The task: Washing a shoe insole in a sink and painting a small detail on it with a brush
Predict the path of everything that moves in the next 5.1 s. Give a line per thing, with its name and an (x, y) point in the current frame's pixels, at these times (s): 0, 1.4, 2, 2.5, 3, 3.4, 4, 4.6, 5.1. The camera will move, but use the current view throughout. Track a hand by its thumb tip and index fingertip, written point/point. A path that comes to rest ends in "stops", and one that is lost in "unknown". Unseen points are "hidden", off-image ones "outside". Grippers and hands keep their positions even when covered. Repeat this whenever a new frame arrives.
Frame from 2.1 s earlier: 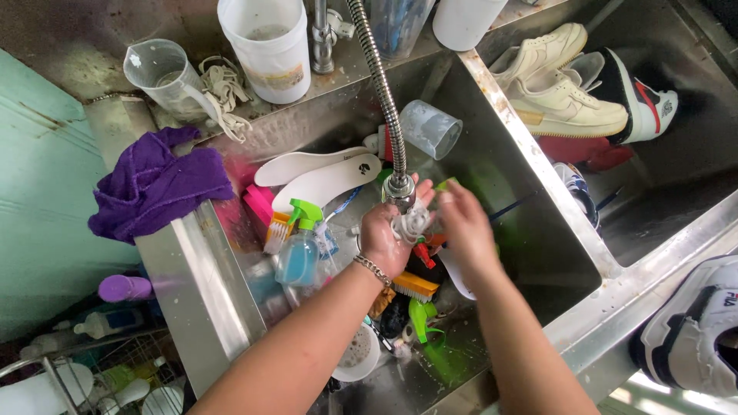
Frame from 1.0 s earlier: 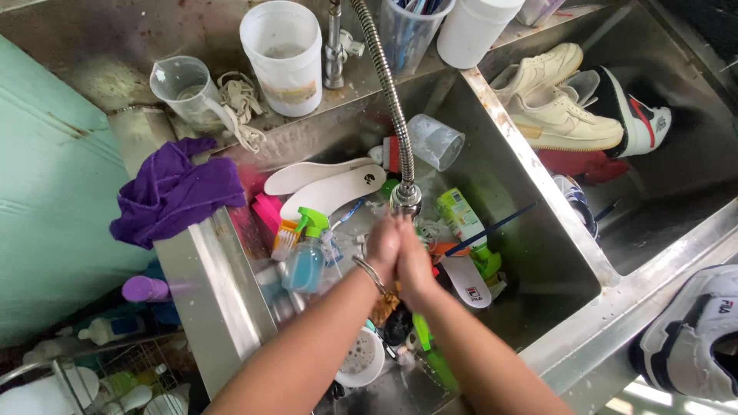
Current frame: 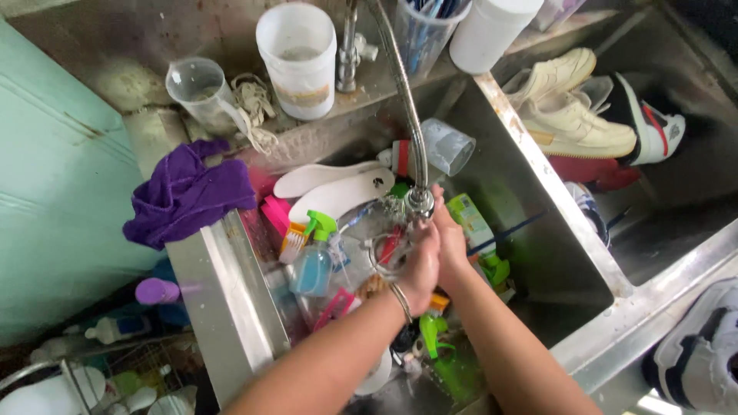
white shoelace bundle: hidden hidden hidden hidden hidden hidden (345, 280) (383, 304) (354, 270)
flexible chrome faucet hose with spray head: (412, 118) (412, 118) (412, 118) (412, 118) (412, 118) (411, 118) (384, 163) stops
left hand: (399, 184)/(413, 203) (358, 196)/(366, 193) (395, 281)/(439, 280) (386, 289)/(427, 277) (416, 301)/(386, 274) (299, 244)/(334, 282) (302, 230)/(317, 250) (365, 263)/(384, 280) (336, 237)/(353, 245)
right hand: (428, 213)/(414, 206) (363, 365)/(370, 368) (402, 304)/(396, 275) (400, 333)/(403, 280) (380, 325)/(391, 267) (403, 213)/(408, 175) (368, 235)/(362, 213) (357, 235)/(353, 210) (354, 239)/(353, 212)

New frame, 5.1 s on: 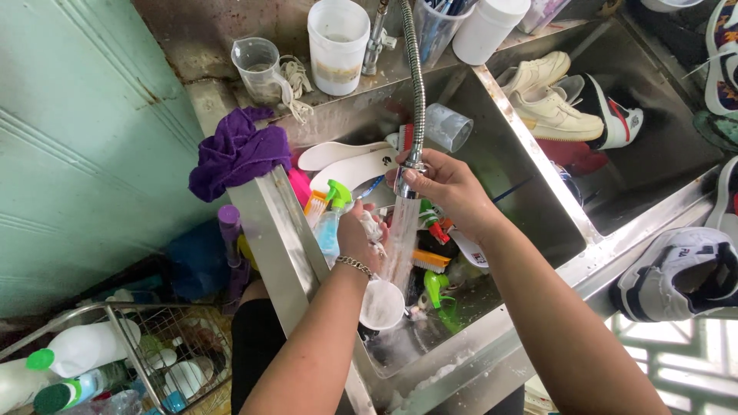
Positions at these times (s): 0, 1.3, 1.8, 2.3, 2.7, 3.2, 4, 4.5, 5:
white shoelace bundle: (372, 228) hidden (414, 288) (420, 254) (423, 231) (418, 209) (420, 205) (416, 204) (425, 211)
left hand: (357, 200)/(371, 207) (426, 241)/(447, 227) (412, 234)/(435, 217) (428, 234)/(451, 233) (395, 212)/(424, 207) (408, 190)/(416, 193) (404, 187)/(414, 198) (409, 193)/(416, 198) (418, 192)/(421, 192)
right hand: (397, 170)/(391, 155) (424, 240)/(432, 198) (429, 247)/(437, 211) (426, 255)/(427, 207) (434, 222)/(424, 209) (420, 197)/(411, 190) (436, 177)/(418, 191) (421, 192)/(414, 186) (452, 162)/(438, 161)

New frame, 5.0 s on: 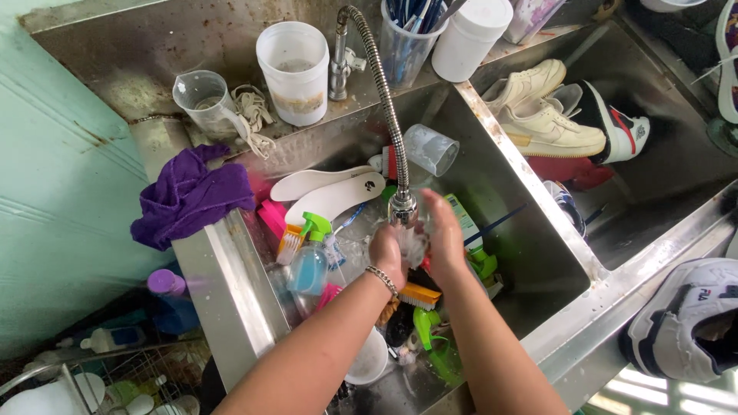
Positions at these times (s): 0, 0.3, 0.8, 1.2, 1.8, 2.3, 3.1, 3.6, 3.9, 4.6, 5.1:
white shoelace bundle: (412, 243) (414, 242) hidden hidden hidden (403, 237) (418, 243) (412, 232) (401, 239) (437, 225) (402, 239)
left hand: (403, 224)/(408, 221) (415, 228)/(402, 225) (404, 215)/(403, 200) (441, 242)/(444, 237) (378, 195)/(359, 196) (372, 209)/(393, 207) (424, 216)/(425, 227) (402, 202)/(387, 200) (372, 191)/(367, 185) (397, 212)/(411, 212) (368, 218)/(385, 210)
right hand: (435, 196)/(421, 192) (439, 207)/(427, 201) (411, 225)/(394, 233) (414, 236)/(394, 241) (392, 229)/(391, 229) (407, 225)/(400, 224) (442, 200)/(433, 193) (418, 217)/(406, 216) (401, 226)/(411, 212) (472, 205)/(436, 212) (419, 219)/(402, 212)

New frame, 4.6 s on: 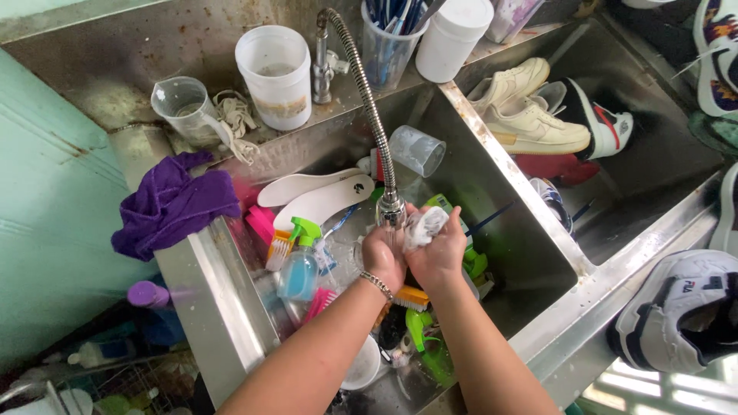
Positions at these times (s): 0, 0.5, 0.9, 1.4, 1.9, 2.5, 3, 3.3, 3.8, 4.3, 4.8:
white shoelace bundle: (424, 226) (390, 241) (468, 254) (613, 278) outside outside hidden hidden hidden hidden hidden
white and navy Fila sneaker: (676, 311) (676, 311) (676, 311) (676, 311) (569, 348) (420, 406) (394, 324) (390, 289) (400, 301) (401, 294) (398, 280)
left hand: (384, 214)/(398, 213) (355, 220)/(373, 212) (357, 278)/(366, 271) (349, 290)/(365, 280) (443, 378)/(438, 344) outside/(423, 395) (365, 337)/(391, 318) (370, 307)/(383, 291) (415, 304)/(374, 265) (393, 282)/(362, 256) (379, 271)/(376, 246)
right hand: (459, 205)/(423, 212) (407, 220)/(390, 214) (424, 210)/(411, 243) (587, 265)/(618, 264) outside outside (410, 308)/(407, 327) (397, 291)/(400, 288) (413, 317)/(405, 294) (398, 296)/(398, 283) (397, 281)/(399, 261)

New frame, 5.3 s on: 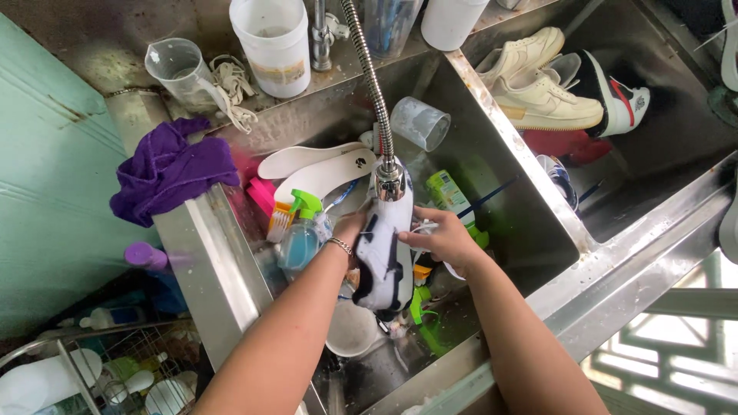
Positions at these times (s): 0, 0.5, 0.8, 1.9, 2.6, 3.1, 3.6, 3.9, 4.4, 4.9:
white shoelace bundle: (424, 228) (442, 232) (443, 233) hidden hidden hidden hidden hidden (389, 218) (386, 255)
white and navy Fila sneaker: (386, 248) (391, 248) (397, 255) (401, 237) (430, 189) (465, 177) (471, 238) (435, 277) (325, 359) (301, 407)
left hand: (389, 218)/(383, 213) (392, 228)/(383, 227) (397, 234)/(385, 235) (374, 212)/(371, 208) (374, 199)/(360, 214) (392, 225)/(381, 193) (418, 264)/(411, 196) (408, 315)/(390, 240) (314, 410)/(277, 334) outside
right hand: (395, 236)/(406, 209) (409, 243)/(419, 216) (414, 244)/(423, 218) (399, 226)/(402, 218) (429, 183)/(425, 176) (465, 176)/(467, 169) (477, 225)/(476, 211) (464, 270)/(444, 263) (406, 192)/(390, 198) (420, 209)/(405, 240)

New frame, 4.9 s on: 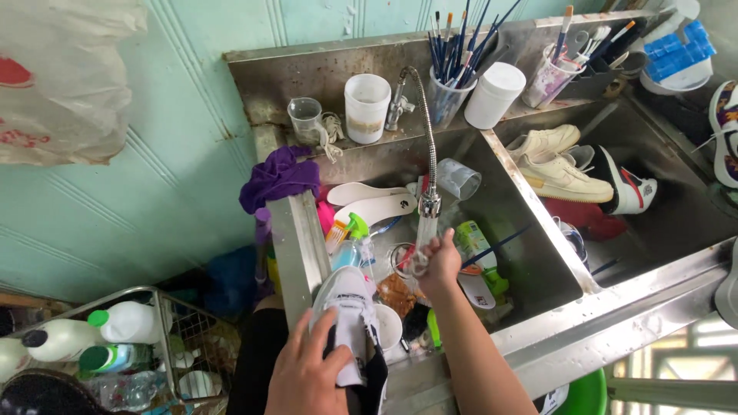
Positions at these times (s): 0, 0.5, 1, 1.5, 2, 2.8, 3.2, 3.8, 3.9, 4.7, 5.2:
white shoelace bundle: (420, 262) (393, 303) (356, 360) hidden hidden hidden hidden hidden hidden hidden hidden
white and navy Fila sneaker: (349, 329) (352, 323) (346, 351) (344, 341) outside outside hidden hidden hidden hidden hidden
white insole with black logo: (375, 210) (375, 210) (375, 210) (375, 210) (375, 210) (375, 210) (375, 210) (375, 210) (364, 211) (392, 219) (369, 287)
left hand: (334, 378)/(346, 362) (349, 313)/(336, 309) (345, 316)/(331, 322) (322, 375)/(347, 345) outside (443, 378)/(456, 380) (414, 263)/(414, 255) (397, 228)/(391, 235) (392, 230)/(382, 221) (374, 236)/(369, 224) (358, 324)/(343, 303)
right hand: (451, 229)/(437, 250) (353, 394)/(345, 391) outside/(343, 393) outside/(332, 402) (476, 395)/(476, 372) outside (504, 386)/(515, 414) unknown

